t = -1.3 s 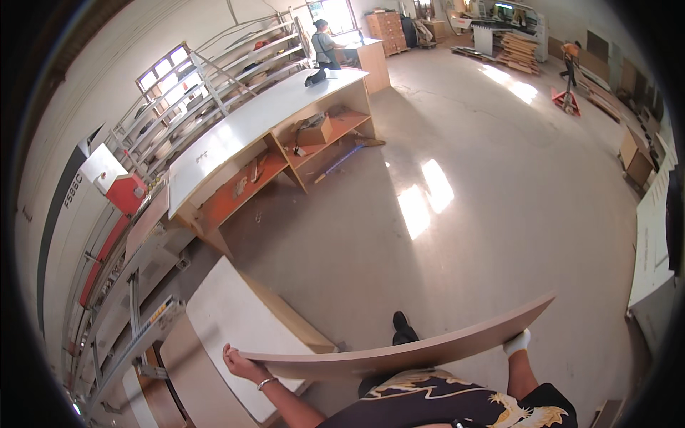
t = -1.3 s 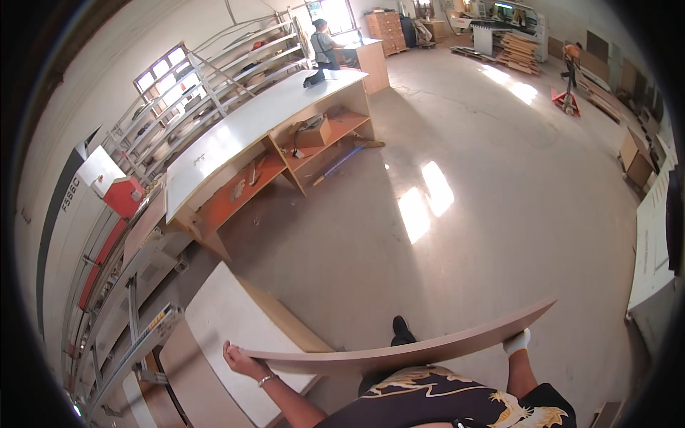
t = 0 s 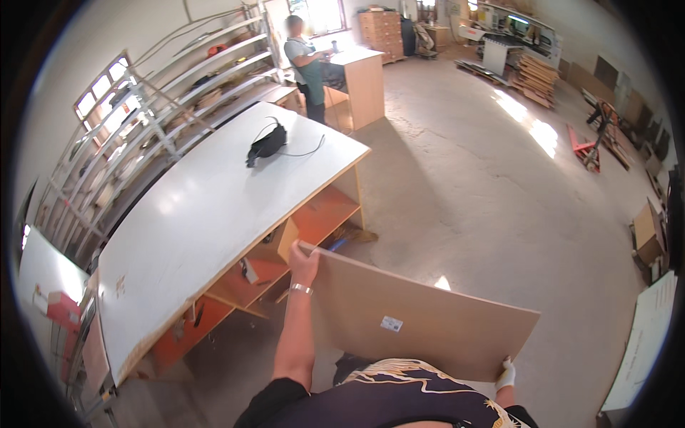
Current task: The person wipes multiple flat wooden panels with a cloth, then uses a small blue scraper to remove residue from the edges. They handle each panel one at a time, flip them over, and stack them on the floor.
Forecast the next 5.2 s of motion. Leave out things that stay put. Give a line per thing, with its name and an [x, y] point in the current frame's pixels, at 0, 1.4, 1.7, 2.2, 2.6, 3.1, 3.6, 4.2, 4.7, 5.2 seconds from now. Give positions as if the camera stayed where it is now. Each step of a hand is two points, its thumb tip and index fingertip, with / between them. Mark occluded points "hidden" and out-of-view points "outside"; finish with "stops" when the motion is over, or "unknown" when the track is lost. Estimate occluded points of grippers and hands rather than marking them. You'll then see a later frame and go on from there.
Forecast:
long brown wooden panel with label: [412, 324] [362, 173] [334, 154] [316, 150] [315, 155] [324, 160] hidden hidden hidden hidden
left hand: [316, 248]/[296, 239] [311, 194]/[307, 182] [298, 206]/[294, 195] [288, 230]/[282, 219] [311, 289]/[298, 286] [431, 396]/[434, 395] [468, 415]/[469, 412] outside outside unknown
right hand: [509, 353]/[503, 352] [446, 252]/[440, 263] [397, 228]/[395, 233] [361, 215]/[356, 224] [383, 201]/[385, 203] [376, 177]/[376, 192] outside outside outside outside

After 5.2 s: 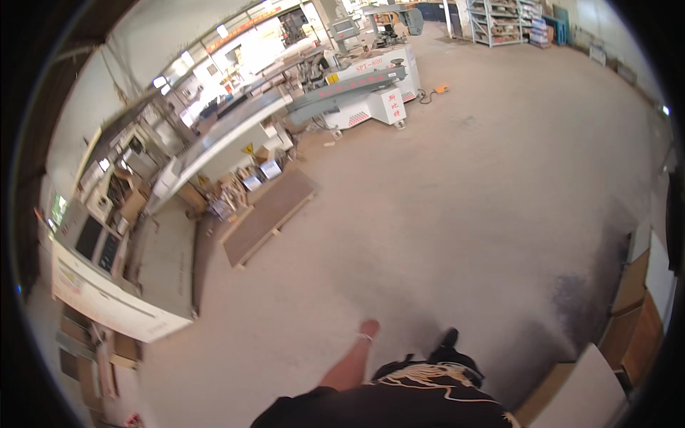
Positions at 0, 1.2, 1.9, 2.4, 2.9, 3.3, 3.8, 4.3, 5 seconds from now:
left hand: [375, 329]/[375, 329] [491, 68]/[506, 81] [484, 38]/[496, 46] [464, 41]/[467, 43] [421, 30]/[416, 32] [412, 25]/[407, 29] [426, 29]/[425, 31] [411, 55]/[411, 56] [400, 51]/[400, 52]
right hand: [486, 394]/[480, 396] [515, 182]/[514, 186] [510, 114]/[510, 118] [506, 89]/[506, 93] [489, 64]/[489, 65] [482, 67]/[481, 69] [437, 43]/[437, 45] [445, 51]/[446, 52] [425, 43]/[425, 44]

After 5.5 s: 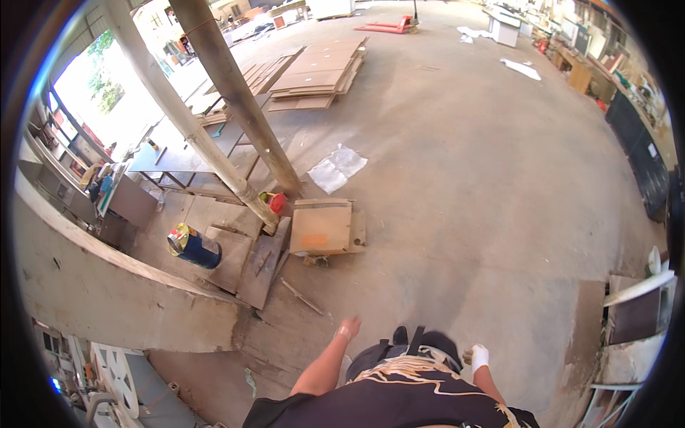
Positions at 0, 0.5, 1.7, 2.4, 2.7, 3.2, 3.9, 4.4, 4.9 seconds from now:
beige folded cloth: hidden hidden [184, 111] [184, 111] [184, 111] [183, 112] [211, 105] [221, 81] [214, 92]
left hand: [360, 324]/[357, 321] [353, 255]/[350, 256] [310, 140]/[312, 143] [232, 131]/[229, 136] [230, 130]/[219, 136] [239, 121]/[225, 135] [207, 142]/[198, 150] [193, 141]/[188, 146] [201, 131]/[194, 135]
right hand: [474, 346]/[471, 344] [471, 265]/[472, 269] [384, 119]/[386, 120] [322, 99]/[321, 101] [280, 92]/[281, 95] [190, 113]/[185, 113] [215, 108]/[212, 108] [224, 79]/[222, 83] [218, 90]/[216, 92]

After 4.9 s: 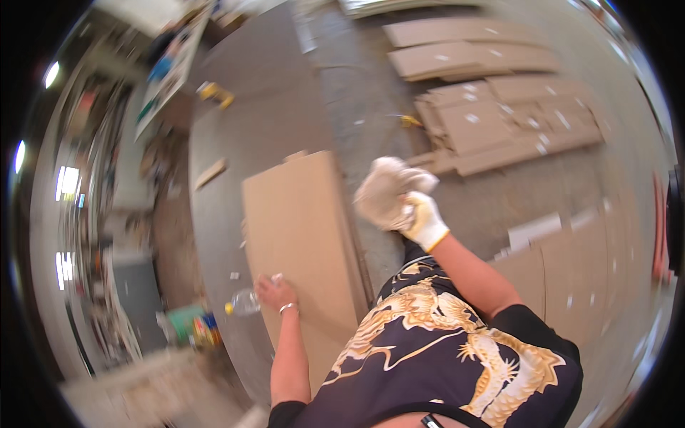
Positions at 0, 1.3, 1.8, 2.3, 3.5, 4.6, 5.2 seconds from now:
beige folded cloth: [390, 193] [302, 150] [298, 150] [267, 259] [283, 223] [273, 248] [273, 248]
left hand: [275, 279]/[259, 278] [320, 305]/[297, 310] [329, 300]/[304, 307] [330, 303]/[302, 308] [313, 313]/[292, 318] [305, 311]/[288, 316] [317, 308]/[295, 309]
right hand: [403, 198]/[397, 196] [322, 185]/[309, 177] [305, 164]/[292, 156] [266, 249]/[264, 248] [295, 251]/[281, 240] [332, 159]/[328, 161] [242, 193]/[237, 199]

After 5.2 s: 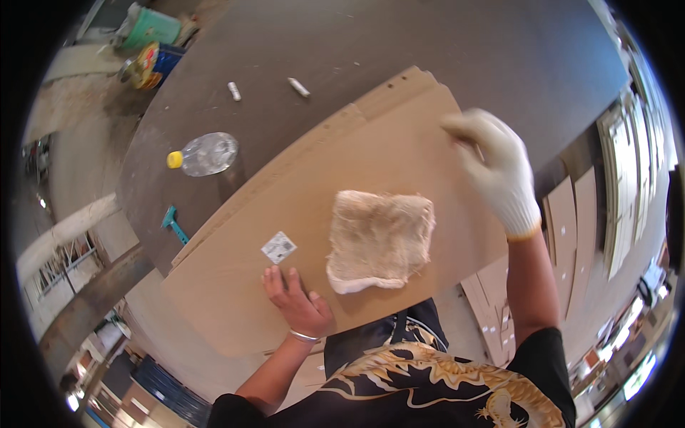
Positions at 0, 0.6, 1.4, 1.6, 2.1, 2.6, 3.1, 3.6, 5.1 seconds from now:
small white crayon stick: [299, 88] [285, 82] [506, 249] [503, 249] [507, 247] [501, 249] [510, 252] stops
left hand: [312, 294]/[290, 269] [321, 293]/[302, 269] [295, 283]/[276, 261] stops
right hand: [463, 141]/[446, 125] [284, 79]/[286, 79] [509, 253]/[507, 240] [505, 252]/[504, 237] [509, 251]/[506, 237] [501, 253]/[500, 241] [510, 251]/[505, 245] stops

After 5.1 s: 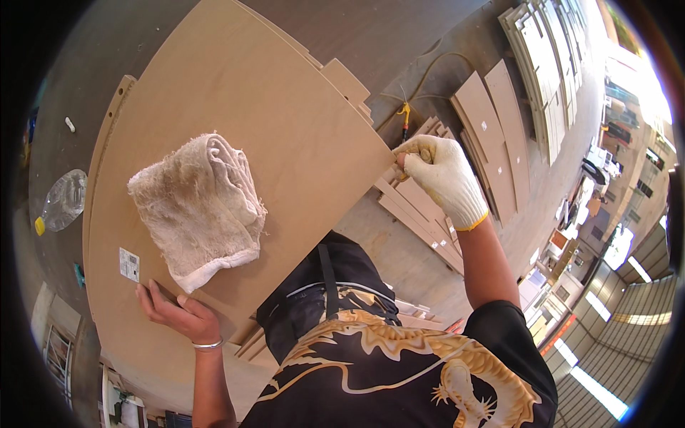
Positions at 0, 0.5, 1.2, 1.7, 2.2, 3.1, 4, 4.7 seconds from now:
beige folded cloth: [199, 211] [199, 211] [199, 211] [199, 211] [199, 211] [267, 202] [264, 36] [213, 50]
flat tan wooden panel with label: [212, 189] [212, 189] [212, 189] [212, 189] [212, 189] [212, 189] [181, 230] [173, 255]
small white crayon stick: [397, 157] [408, 163] hidden hidden hidden outside hidden hidden
left hand: [177, 294]/[148, 280] [177, 294]/[148, 280] [175, 285]/[147, 273] [189, 280]/[159, 268] [194, 280]/[164, 268] [171, 271]/[145, 259] [191, 256]/[158, 247] [151, 274]/[129, 266]
right hand: [404, 157]/[396, 155] [397, 160]/[389, 157] [384, 147]/[379, 148] [338, 19]/[330, 13] [278, 3]/outside [273, 242]/[260, 199] [248, 73]/[266, 13] [211, 76]/[211, 30]

